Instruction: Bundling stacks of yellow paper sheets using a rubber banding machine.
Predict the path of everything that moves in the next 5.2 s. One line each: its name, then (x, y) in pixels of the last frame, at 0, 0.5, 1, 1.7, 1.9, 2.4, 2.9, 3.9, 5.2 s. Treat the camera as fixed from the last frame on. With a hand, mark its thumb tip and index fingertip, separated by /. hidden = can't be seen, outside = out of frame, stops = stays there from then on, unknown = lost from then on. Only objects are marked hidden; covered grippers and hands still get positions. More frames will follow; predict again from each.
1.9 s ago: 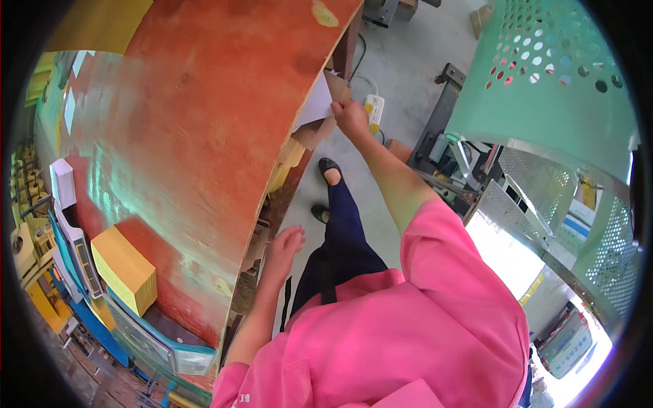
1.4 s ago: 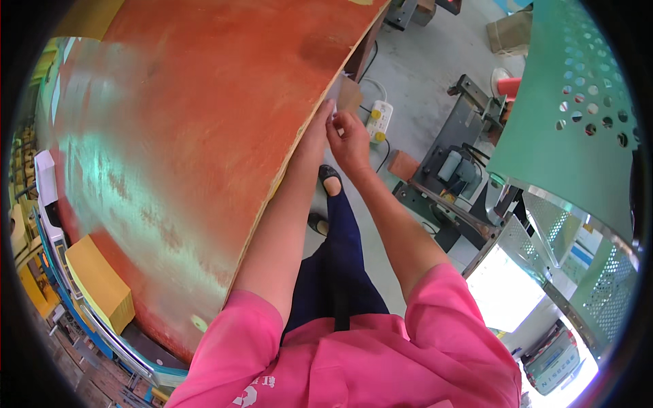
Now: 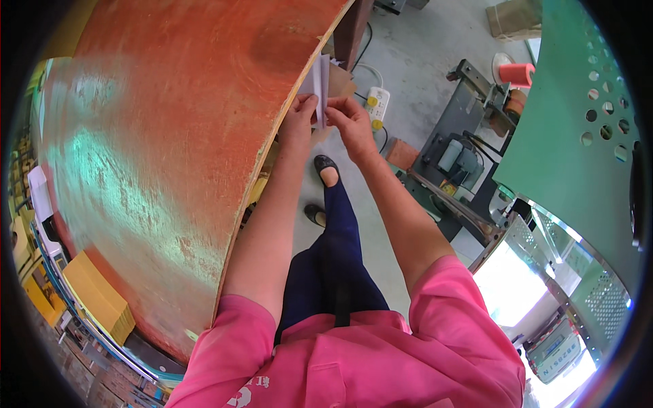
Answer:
white paper sheet: hidden hidden hidden hidden hidden (313, 86) (313, 100) (312, 97) hidden
white paper sheet: (321, 86) (323, 83) (325, 82) (326, 80) (327, 80) (331, 74) (326, 77) (329, 80) (113, 93)
left hand: (315, 97)/(316, 97) (313, 98)/(315, 100) (322, 95)/(322, 98) (321, 95)/(320, 98) (319, 96)/(318, 99) (304, 97)/(302, 99) (297, 94)/(293, 80) (318, 115)/(316, 114) unknown
right hand: (327, 110)/(325, 101) (326, 103)/(328, 88) (330, 100)/(334, 84) (329, 100)/(329, 96) (330, 101)/(330, 96) (334, 93)/(336, 91) (321, 93)/(326, 93) (328, 108)/(326, 103) (94, 72)/(87, 62)

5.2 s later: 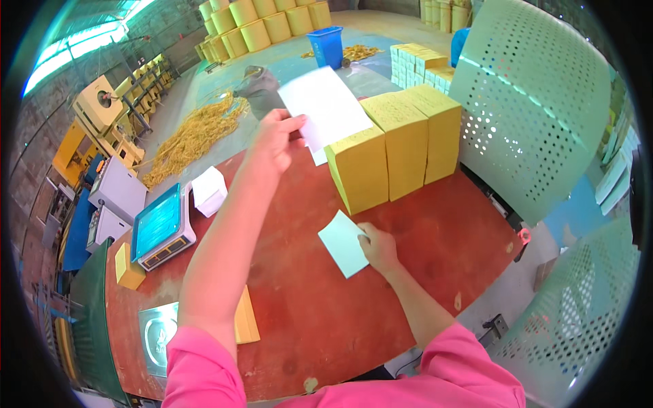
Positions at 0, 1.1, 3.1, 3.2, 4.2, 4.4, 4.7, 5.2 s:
stack of yellow paper sheets: (359, 171) (359, 171) (322, 384) (327, 390) outside outside stops
white paper sheet: (324, 107) (348, 126) (300, 353) (310, 347) hidden hidden hidden hidden
white paper sheet: (345, 244) (347, 243) (342, 394) (344, 401) outside outside outside hidden
left hand: (306, 118)/(301, 114) (333, 131)/(321, 127) (299, 364)/(309, 335) (297, 369)/(309, 342) outside outside outside outside
right hand: (361, 237)/(360, 226) (362, 238)/(362, 229) (358, 404)/(357, 396) outside/(358, 402) outside outside outside outside

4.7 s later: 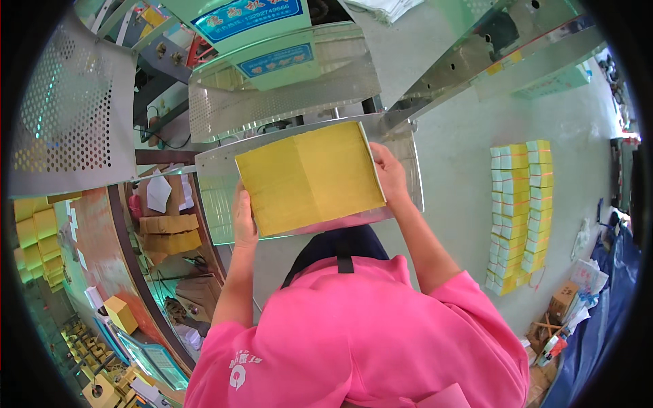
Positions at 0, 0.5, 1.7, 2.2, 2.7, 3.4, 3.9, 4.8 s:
stack of yellow paper sheets: (309, 178) (311, 179) (314, 180) (310, 178) (311, 157) (314, 111) (313, 112) (322, 112)
left hand: (241, 194)/(252, 179) (243, 193)/(255, 179) (251, 192)/(260, 177) (245, 184)/(259, 174) (248, 164)/(268, 153) (254, 113)/(267, 104) (265, 119)/(270, 107) (276, 115)/(288, 112)
right hand: (373, 165)/(368, 150) (371, 159)/(365, 155) (382, 153)/(370, 148) (374, 156)/(363, 150) (374, 139)/(362, 129) (385, 101)/(372, 91) (374, 104)/(362, 90) (376, 107)/(366, 104)

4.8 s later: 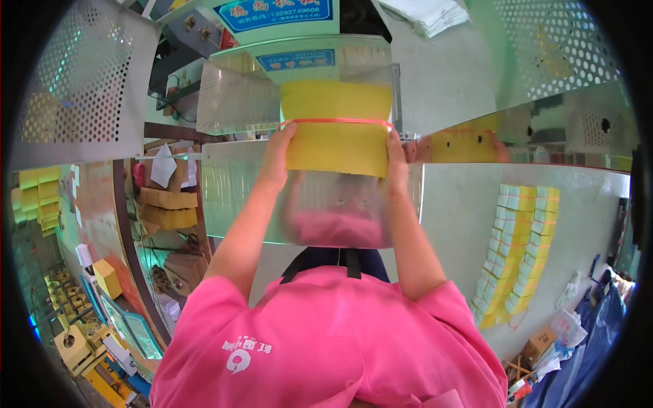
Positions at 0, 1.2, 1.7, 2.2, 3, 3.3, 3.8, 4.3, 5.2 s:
stack of yellow paper sheets: (337, 129) (294, 206) (287, 209) (295, 209) (268, 240) (285, 208) (296, 186) (433, 338) (490, 356)
left hand: (289, 124)/(302, 121) (243, 205)/(251, 208) (239, 202)/(243, 191) (240, 187)/(256, 187) (226, 216)/(230, 178) (235, 194)/(236, 162) (253, 207)/(256, 184) (454, 328)/(459, 308) (508, 336)/(500, 338)
right hand: (393, 135)/(383, 128) (360, 206)/(359, 198) (350, 212)/(350, 209) (366, 197)/(362, 193) (312, 229)/(315, 187) (286, 227)/(284, 192) (368, 189)/(361, 170) (425, 336)/(427, 323) (482, 367)/(482, 359)

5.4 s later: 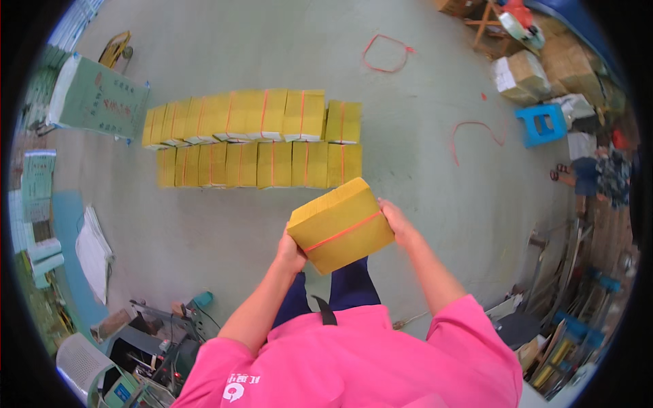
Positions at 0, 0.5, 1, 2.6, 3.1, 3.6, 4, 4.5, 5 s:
stack of yellow paper sheets: (341, 225) (361, 143) (345, 119) hidden hidden hidden hidden hidden hidden
left hand: (293, 220)/(311, 217) (337, 164)/(348, 161) (323, 203)/(333, 209) (317, 371)/(317, 368) outside outside outside outside outside
right hand: (379, 201)/(369, 206) (359, 112)/(361, 123) (348, 93)/(350, 84) (213, 353)/(215, 348) outside outside outside stops

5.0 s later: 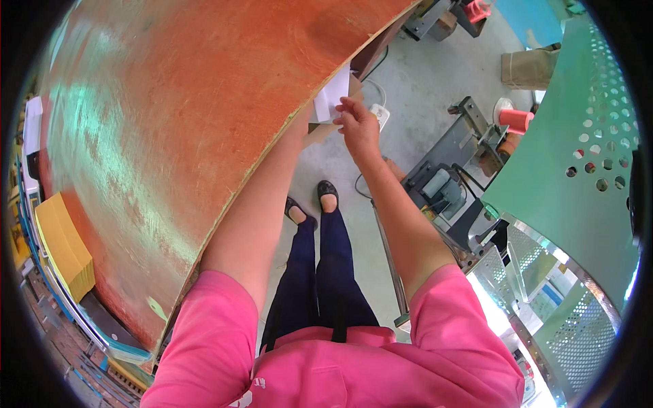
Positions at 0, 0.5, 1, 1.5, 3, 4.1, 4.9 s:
white paper sheet: hidden hidden hidden (327, 108) (346, 155) hidden hidden
white paper sheet: (333, 95) (343, 92) (332, 96) (336, 92) (373, 97) (76, 57) (87, 56)
left hand: (311, 86)/(311, 90) (323, 91)/(318, 82) (333, 86)/(324, 85) (325, 83)/(315, 80) (335, 173)/(316, 126) unknown
right hand: (344, 114)/(341, 101) (357, 115)/(356, 103) (339, 116)/(337, 103) (341, 95)/(342, 90) (378, 127)/(378, 133) (97, 17)/(104, 14) (106, 23)/(114, 22)

